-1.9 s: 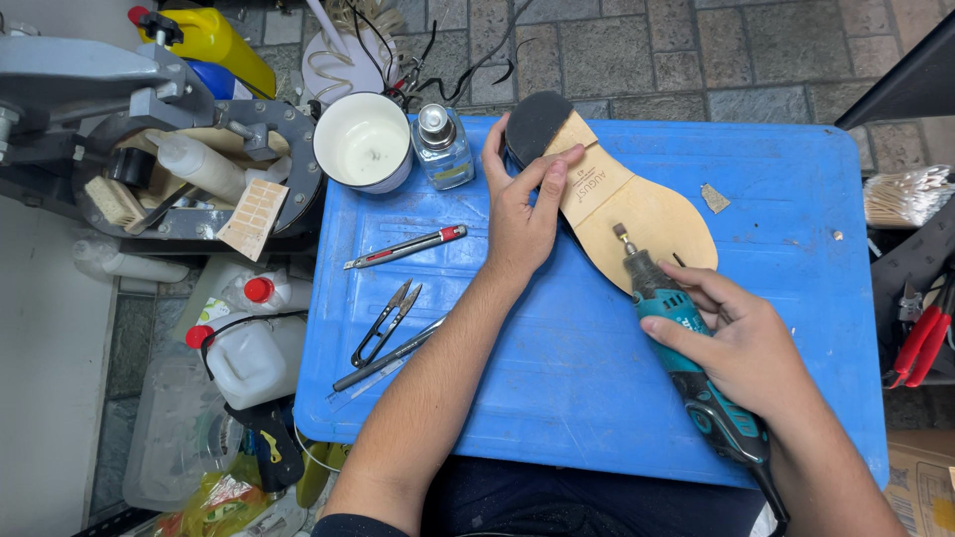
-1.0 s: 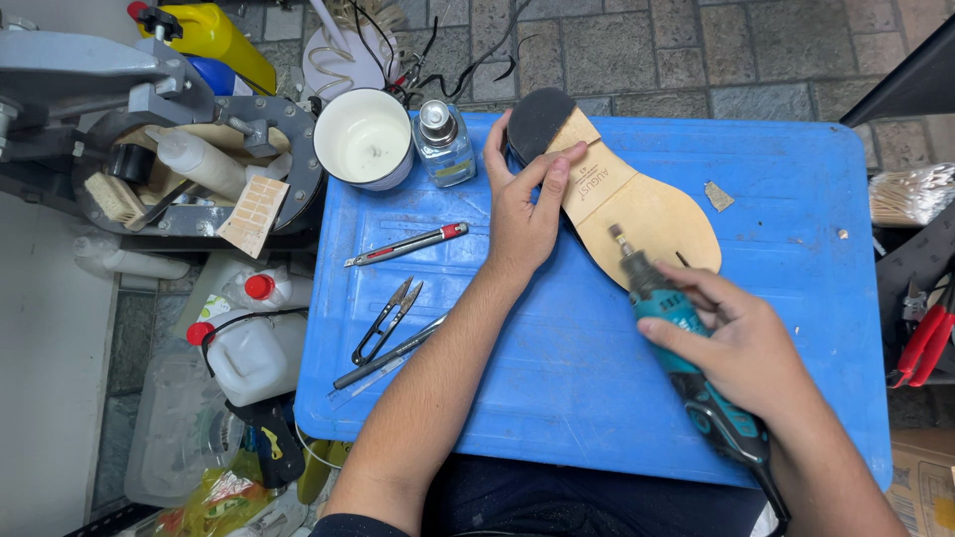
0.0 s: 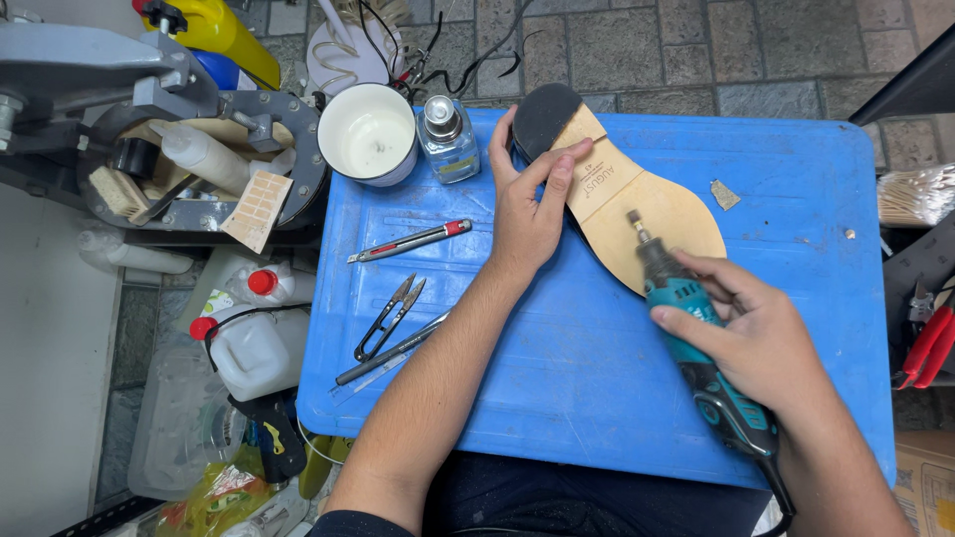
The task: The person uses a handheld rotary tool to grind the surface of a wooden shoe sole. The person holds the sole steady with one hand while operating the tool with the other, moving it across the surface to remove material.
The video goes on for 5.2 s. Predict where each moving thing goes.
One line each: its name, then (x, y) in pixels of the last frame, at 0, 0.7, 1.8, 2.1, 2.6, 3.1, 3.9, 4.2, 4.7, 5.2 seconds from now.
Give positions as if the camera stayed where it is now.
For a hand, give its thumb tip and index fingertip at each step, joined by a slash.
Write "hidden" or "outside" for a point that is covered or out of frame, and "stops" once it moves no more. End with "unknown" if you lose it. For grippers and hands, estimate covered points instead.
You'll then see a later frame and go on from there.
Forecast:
teal corded rotary tool: (697, 340) (693, 345) (686, 341) (680, 343) (704, 343) (696, 336) (701, 369) (705, 368) (728, 378) (724, 387)
right hand: (660, 316)/(669, 254) (659, 320)/(664, 259) (650, 318)/(655, 258) (641, 320)/(646, 261) (668, 329)/(686, 269) (659, 315)/(676, 256) (674, 347)/(683, 287) (678, 349)/(690, 288) (698, 358)/(711, 301) (699, 364)/(708, 307)

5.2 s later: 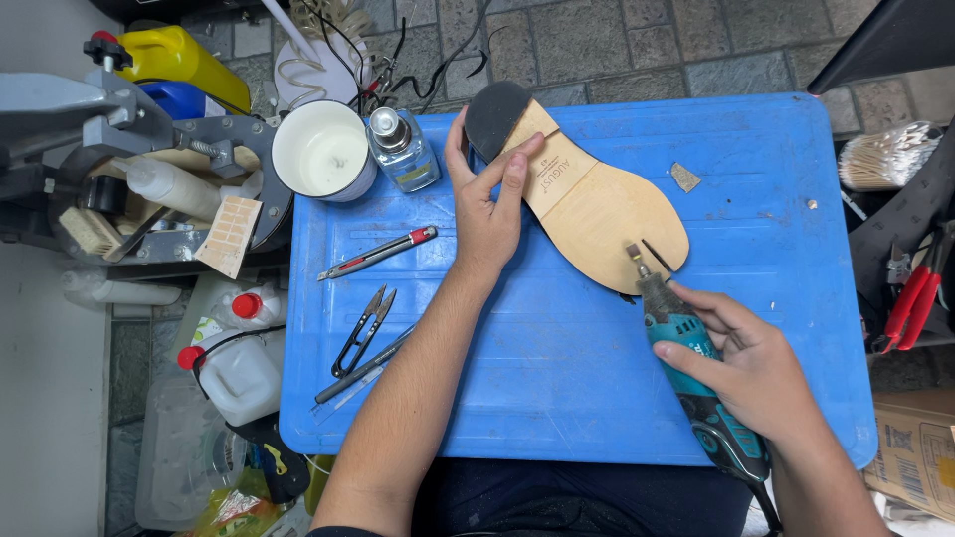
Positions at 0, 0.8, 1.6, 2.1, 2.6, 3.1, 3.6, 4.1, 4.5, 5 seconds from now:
shoe with tan sole and black heel: (576, 186) (578, 183) (564, 164) stops
teal corded rotary tool: (692, 367) (769, 334) (723, 324) (670, 317) (657, 318) (658, 313) (656, 329) (663, 317) stops
left hand: (521, 158)/(538, 140) (616, 235)/(522, 140) (563, 240)/(552, 167) (544, 234)/(543, 177) (547, 239)/(547, 179) stops
right hand: (667, 347)/(671, 289) (744, 329)/(745, 259) (689, 344)/(674, 274) (631, 343)/(615, 271) (620, 345)/(598, 278) (620, 337)/(603, 267) (621, 356)/(599, 289) (621, 341)/(603, 273) stops

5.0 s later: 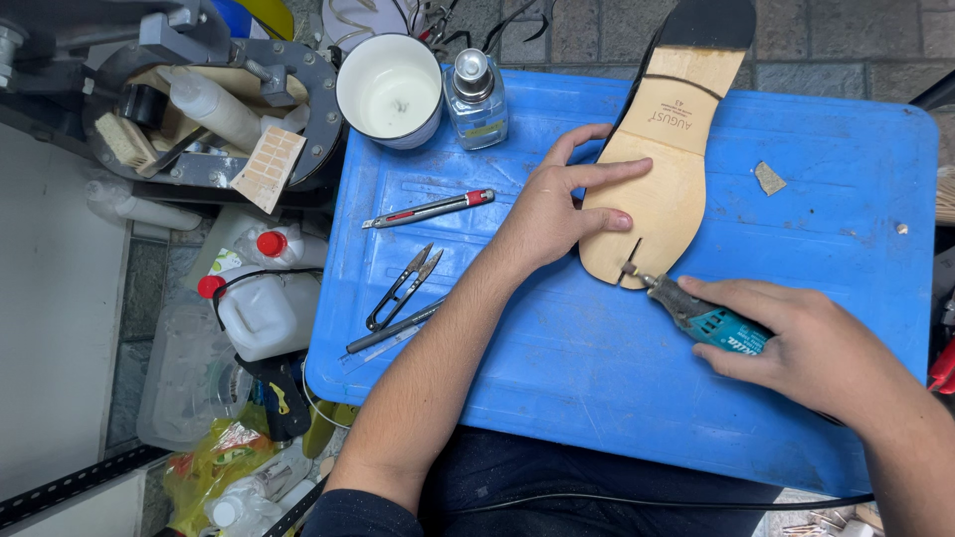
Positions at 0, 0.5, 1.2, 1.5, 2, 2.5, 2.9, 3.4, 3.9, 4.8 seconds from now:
shoe with tan sole and black heel: (662, 146) (662, 144) (660, 146) (663, 143) (662, 144) (664, 145) (663, 146) (666, 148) (666, 149) (702, 147)
teal corded rotary tool: (743, 336) (738, 339) (738, 332) (737, 326) (728, 340) (738, 332) (743, 342) (750, 346) (748, 356) (871, 369)
left hand: (630, 231)/(645, 163) (630, 232)/(646, 163) (629, 231)/(646, 163) (628, 231)/(646, 163) (631, 232)/(648, 161) (629, 234)/(647, 164) (632, 232)/(650, 164) (631, 232)/(649, 164) (635, 233)/(650, 165) (681, 264)/(795, 119)
right hand: (693, 356)/(681, 279) (687, 360)/(674, 284) (685, 349)/(675, 273) (689, 344)/(682, 272) (690, 362)/(670, 288) (687, 346)/(678, 271) (696, 365)/(683, 285) (699, 368)/(687, 294) (703, 379)/(681, 306) (838, 372)/(854, 294)

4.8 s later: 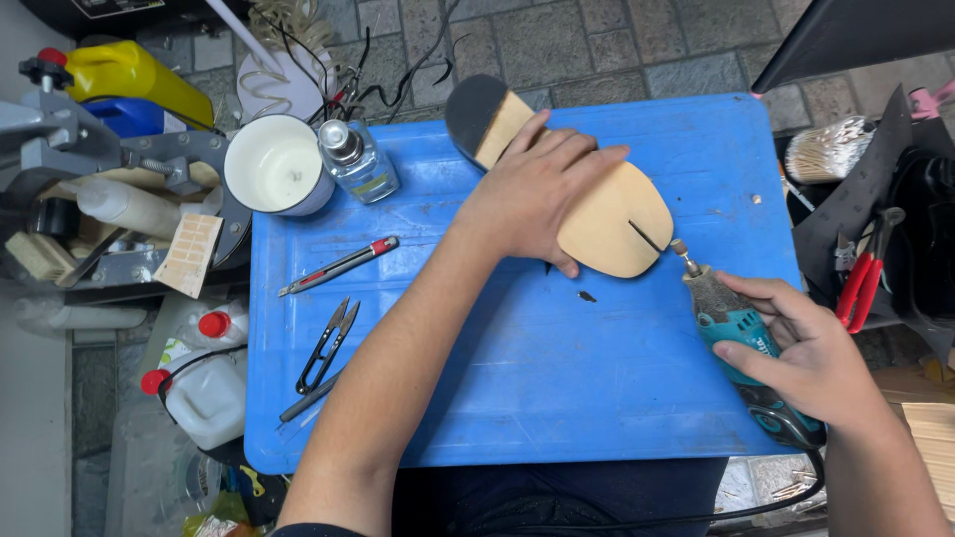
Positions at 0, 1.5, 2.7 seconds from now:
left hand: (568, 282)/(622, 146) (566, 291)/(595, 131) (565, 292)/(594, 136)
right hand: (720, 354)/(719, 283) (700, 351)/(707, 279) (704, 346)/(709, 280)

